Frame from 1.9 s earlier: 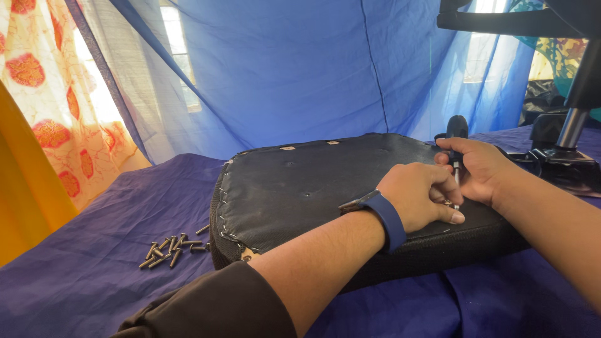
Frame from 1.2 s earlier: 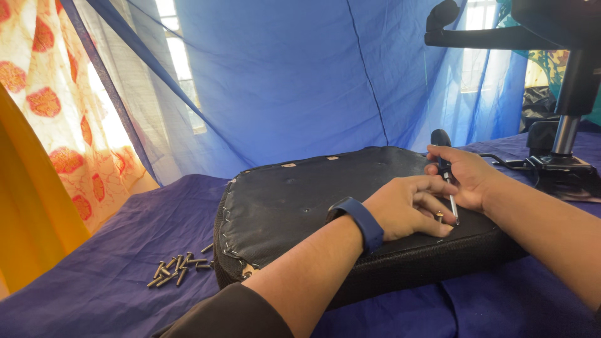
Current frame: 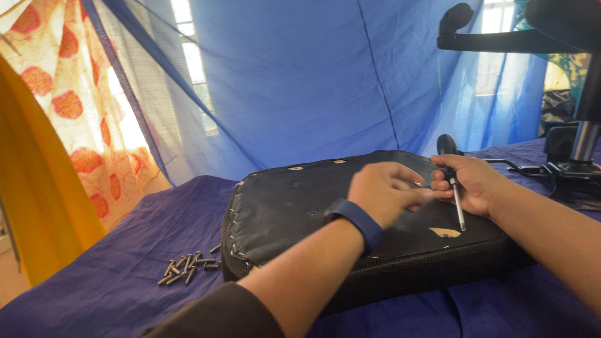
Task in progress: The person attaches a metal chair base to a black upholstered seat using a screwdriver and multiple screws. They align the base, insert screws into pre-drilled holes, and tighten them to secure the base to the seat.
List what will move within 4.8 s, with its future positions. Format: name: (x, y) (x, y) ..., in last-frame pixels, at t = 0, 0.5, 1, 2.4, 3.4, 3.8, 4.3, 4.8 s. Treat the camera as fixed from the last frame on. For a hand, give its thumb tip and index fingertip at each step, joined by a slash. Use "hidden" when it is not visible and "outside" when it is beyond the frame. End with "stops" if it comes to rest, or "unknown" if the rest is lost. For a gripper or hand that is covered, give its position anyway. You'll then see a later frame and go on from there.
black-handled screwdriver: (452, 177) (459, 179) (460, 177) (346, 168) (282, 233) (287, 235) (287, 235) (282, 235)
left hand: (429, 195)/(418, 185) (237, 199)/(231, 188) (205, 243)/(201, 242) (226, 215)/(229, 209) (291, 207)/(278, 216) (292, 212)/(281, 218) (296, 210)/(279, 221) (296, 207)/(277, 224)
right hand: (435, 158)/(438, 165) (443, 159)/(448, 166) (442, 158)/(448, 164) (346, 172)/(350, 148) (319, 224)/(312, 217) (370, 196)/(365, 192) (492, 158)/(491, 149) (559, 133)/(576, 121)

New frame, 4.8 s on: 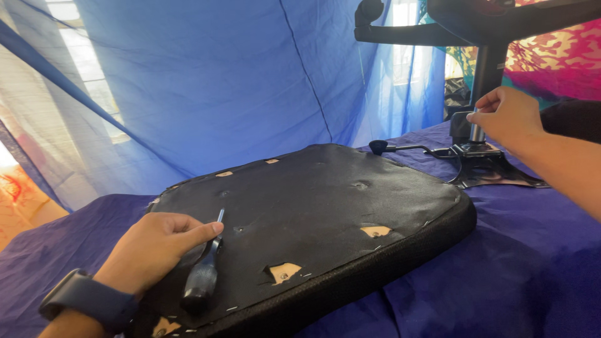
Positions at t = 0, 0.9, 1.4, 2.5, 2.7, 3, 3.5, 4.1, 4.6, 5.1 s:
black-handled screwdriver: (208, 260) (247, 227) (337, 163) (322, 158) (322, 160) (314, 159) (245, 175) (191, 233) (196, 229) (195, 237)
metal chair base with column and mounting plate: (480, 124) (480, 119) (477, 120) (478, 118) (476, 116) (466, 94) (417, 76) (315, 125) (273, 134) (275, 131)
left hand: (220, 225)/(203, 246) (266, 202)/(260, 179) (349, 136)/(344, 128) (337, 135)/(337, 126) (336, 135)/(335, 123) (332, 135)/(335, 127) (266, 150)/(275, 144) (199, 206)/(198, 185) (211, 202)/(215, 204) (225, 212)/(222, 215)
right hand: (469, 118)/(481, 106) (461, 114)/(488, 111) (462, 123)/(479, 125) (466, 117)/(472, 123) (464, 115)/(469, 121) (453, 94)/(459, 100) (404, 72)/(409, 81) (295, 108)/(307, 120) (273, 144)/(271, 136) (260, 131)/(273, 135)

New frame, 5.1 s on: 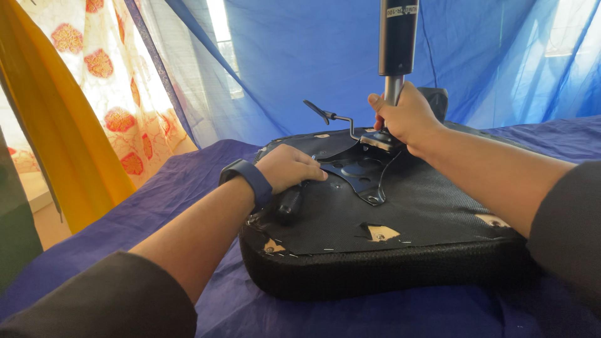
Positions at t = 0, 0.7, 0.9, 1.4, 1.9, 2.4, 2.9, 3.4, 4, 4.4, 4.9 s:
black-handled screwdriver: (294, 192) (297, 183) (296, 182) (299, 180) (301, 182) (299, 184) (291, 186) (283, 188) (292, 188) stops
metal chair base with column and mounting plate: (393, 97) (381, 95) (384, 101) (384, 98) (385, 99) (381, 100) (382, 99) (377, 98) (381, 99) (383, 100) (393, 100)
left hand: (325, 175)/(319, 177) (327, 164)/(312, 164) (326, 165)/(316, 158) (329, 166)/(324, 162) (333, 165)/(326, 172) (333, 168)/(324, 172) (327, 174)/(319, 172) (325, 181)/(315, 175) (328, 174)/(321, 169) (328, 174)/(326, 167) (329, 178)/(329, 169)
right hand: (370, 98)/(382, 104) (357, 94)/(367, 106) (372, 92)/(379, 83) (456, 139)/(458, 144) (441, 144)/(455, 150) (440, 146)/(461, 154) (441, 149)/(462, 152) (464, 168)/(453, 149) (438, 143)/(430, 132) (428, 133)/(415, 130) (445, 142)/(428, 131)

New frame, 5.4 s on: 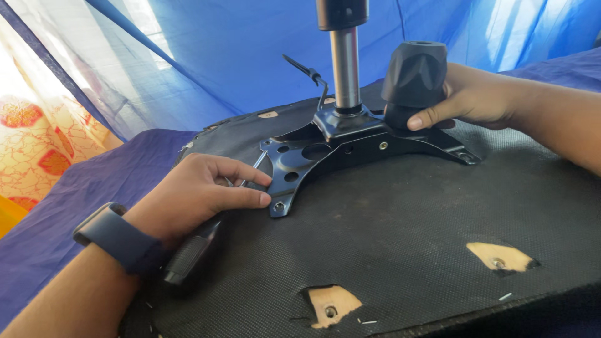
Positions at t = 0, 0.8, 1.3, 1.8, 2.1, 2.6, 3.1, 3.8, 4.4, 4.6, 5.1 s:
black-handled screwdriver: (210, 227) (217, 232) (227, 228) (243, 193) (242, 198) (240, 205) (241, 207) (249, 194) (237, 228) stops
metal chair base with column and mounting plate: (346, 69) (351, 71) (358, 67) (359, 66) (360, 65) (365, 64) (369, 68) (355, 71) stops
left hand: (267, 200)/(266, 189) (266, 200)/(269, 190) (273, 202)/(274, 195) (269, 203)/(259, 194) (265, 205)/(259, 202) (265, 219)/(255, 196) (264, 221)/(256, 196) (274, 200)/(265, 192) (283, 195)/(273, 187) stops
right hand: (402, 127)/(393, 98) (416, 127)/(419, 106) (420, 132)/(409, 101) (417, 131)/(415, 112) (416, 132)/(410, 109) (428, 133)/(420, 108) (426, 134)/(410, 105) (417, 134)/(413, 109) (417, 130)/(408, 105) (417, 132)/(406, 107) (421, 131)/(414, 108)

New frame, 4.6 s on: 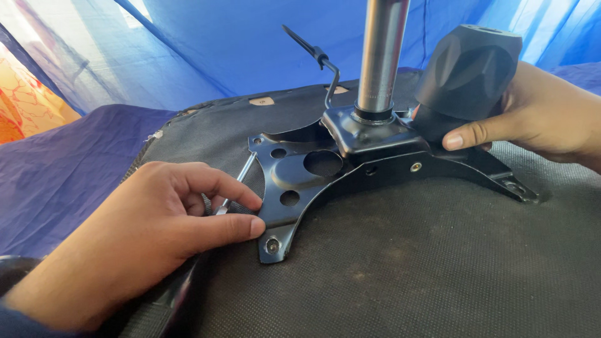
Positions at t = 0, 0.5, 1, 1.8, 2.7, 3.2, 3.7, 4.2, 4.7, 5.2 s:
black-handled screwdriver: (190, 268) (190, 272) (197, 267) (190, 233) (170, 215) (187, 187) (179, 191) (176, 188) (179, 190) (187, 189)
metal chair base with column and mounting plate: (382, 56) (382, 55) (390, 51) (390, 59) (369, 46) (369, 46) (360, 41) (363, 41) (355, 43) (351, 46)
left hand: (259, 225)/(247, 210) (262, 226)/(248, 211) (262, 223)/(250, 209) (238, 180)/(245, 151) (222, 173)/(234, 159) (220, 165)/(229, 153) (219, 166)/(229, 151) (215, 172)/(231, 153) (221, 168)/(231, 151) (222, 172)/(243, 145)
right hand: (442, 144)/(428, 109) (445, 142)/(437, 110) (455, 141)/(439, 105) (510, 98)/(482, 91) (496, 112)/(475, 115) (476, 108)/(454, 107) (447, 144)/(473, 128) (453, 149)/(490, 128) (447, 147)/(470, 130) (441, 151)/(430, 109)

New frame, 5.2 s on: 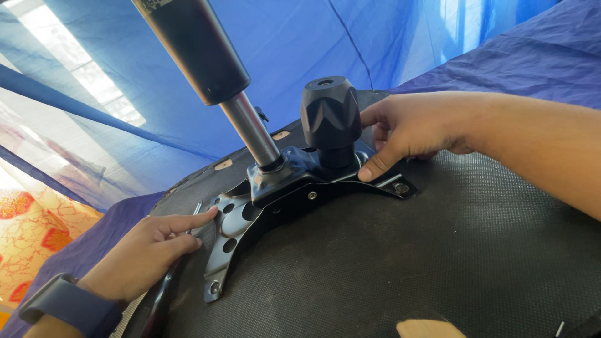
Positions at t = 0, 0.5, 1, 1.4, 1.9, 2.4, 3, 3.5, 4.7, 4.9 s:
black-handled screwdriver: (175, 267) (173, 270) (171, 270) (173, 267) (179, 264) (177, 261) (165, 285) outside outside outside
left hand: (200, 244)/(215, 215) (203, 244)/(217, 216) (200, 241)/(217, 210) (200, 240)/(208, 212) (198, 239)/(209, 217) (199, 238)/(208, 215) (189, 242)/(198, 216) (74, 288)/(89, 248) (102, 279)/(115, 269) (100, 277)/(117, 266)
right hand: (361, 178)/(353, 139) (344, 167)/(351, 155) (361, 133)/(359, 130) (409, 130)/(403, 135) (395, 136)/(395, 141) (389, 158)/(390, 153) (376, 153)/(406, 152) (399, 151)/(421, 149) outside outside

